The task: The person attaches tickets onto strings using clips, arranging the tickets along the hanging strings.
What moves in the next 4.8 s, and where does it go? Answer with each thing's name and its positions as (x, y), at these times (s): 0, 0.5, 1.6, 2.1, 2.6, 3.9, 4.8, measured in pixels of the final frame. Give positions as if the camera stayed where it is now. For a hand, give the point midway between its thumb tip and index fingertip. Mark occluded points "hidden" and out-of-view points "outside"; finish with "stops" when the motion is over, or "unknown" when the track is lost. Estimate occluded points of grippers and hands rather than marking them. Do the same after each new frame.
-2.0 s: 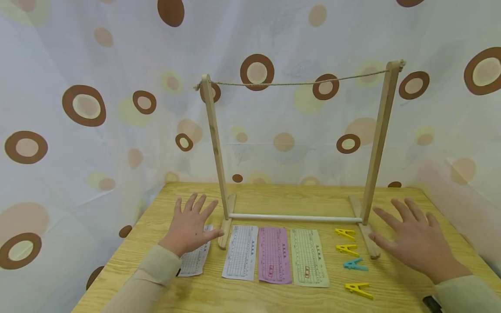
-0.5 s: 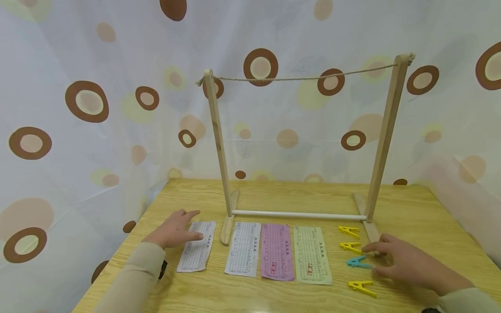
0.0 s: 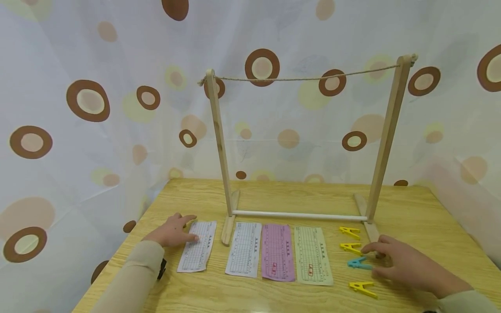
blue clothespin: (359, 263) (359, 263) (358, 264) (359, 264) (361, 264) (361, 260) (363, 253)
left hand: (206, 225) (206, 227) (200, 235) (199, 235) (198, 235) (198, 234) (200, 226)
right hand: (365, 259) (366, 262) (367, 264) (367, 264) (368, 262) (367, 257) (366, 248)

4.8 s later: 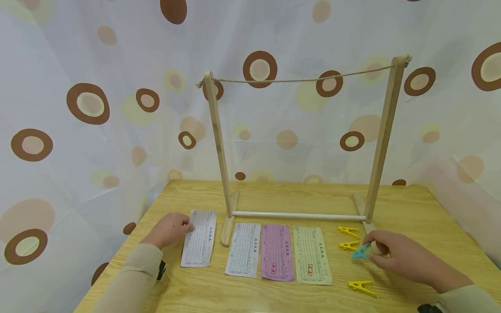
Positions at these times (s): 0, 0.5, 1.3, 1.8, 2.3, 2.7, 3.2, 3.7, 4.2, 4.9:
white paper ticket: (200, 238) (202, 234) (209, 224) (217, 220) (224, 215) (233, 206) (245, 201) (259, 197) (267, 193) (280, 182)
blue clothespin: (362, 252) (361, 246) (365, 236) (367, 230) (369, 225) (373, 214) (378, 197) (383, 179) (381, 167) (380, 142)
left hand: (200, 227) (201, 223) (209, 216) (214, 211) (222, 206) (231, 199) (240, 195) (252, 191) (259, 186) (272, 176)
right hand: (365, 247) (366, 242) (369, 233) (371, 227) (374, 222) (378, 209) (381, 194) (386, 177) (383, 166) (385, 139)

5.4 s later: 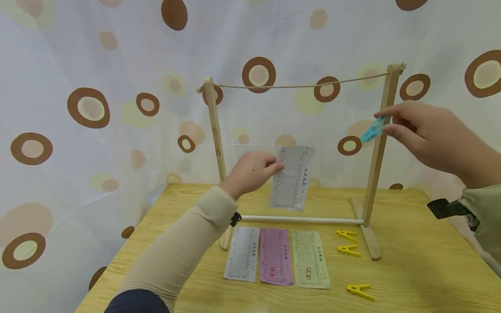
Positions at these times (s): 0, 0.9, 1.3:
white paper ticket: (292, 178) (323, 161) (328, 155)
blue clothespin: (373, 130) (378, 87) (381, 76)
left hand: (282, 171) (312, 156) (316, 150)
right hand: (380, 125) (391, 81) (395, 67)

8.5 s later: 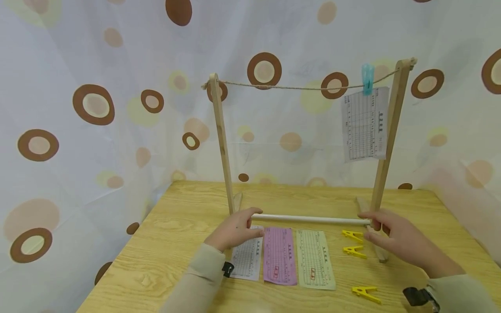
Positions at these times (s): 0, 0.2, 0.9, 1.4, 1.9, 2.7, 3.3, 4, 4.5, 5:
white paper ticket: (247, 256) (247, 256) (247, 256) (247, 256) (246, 250) (245, 253) (248, 247) (248, 242) (253, 234) (254, 226)
yellow clothespin: (354, 251) (354, 251) (354, 251) (354, 251) (353, 251) (356, 251) (359, 246) (361, 238) (359, 230) (359, 217)
left hand: (270, 219) (262, 222) (248, 225) (249, 227) (247, 233) (246, 230) (246, 226) (244, 222) (247, 218) (249, 209)
right hand: (360, 222) (359, 226) (359, 243) (359, 248) (359, 250) (362, 250) (364, 243) (364, 232) (365, 224) (365, 213)

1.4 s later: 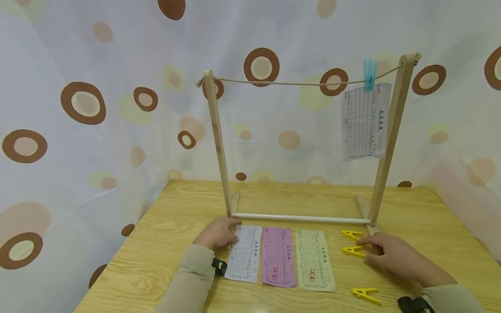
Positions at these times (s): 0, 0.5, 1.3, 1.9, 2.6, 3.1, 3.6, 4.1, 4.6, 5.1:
white paper ticket: (244, 253) (244, 255) (243, 257) (245, 252) (246, 248) (251, 239) (253, 231) (259, 221) (263, 206) (269, 191)
yellow clothespin: (354, 251) (354, 252) (356, 252) (359, 248) (362, 240) (360, 231) (360, 219) (359, 205) (361, 187) (364, 170)
left hand: (247, 228) (245, 234) (244, 231) (244, 227) (242, 223) (245, 219) (246, 210) (255, 201) (258, 188) (262, 175)
right hand: (359, 248) (359, 251) (362, 250) (364, 243) (365, 233) (365, 224) (365, 213) (364, 201) (368, 184) (371, 166)

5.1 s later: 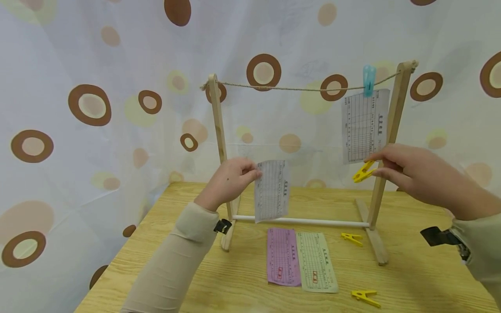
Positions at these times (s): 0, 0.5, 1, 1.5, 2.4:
white paper ticket: (272, 190) (279, 180) (286, 172) (295, 162) (306, 139)
yellow clothespin: (364, 172) (364, 159) (362, 145) (356, 124) (343, 81)
left hand: (264, 177) (270, 168) (278, 158) (284, 150) (294, 129)
right hand: (371, 169) (372, 157) (371, 141) (365, 119) (355, 75)

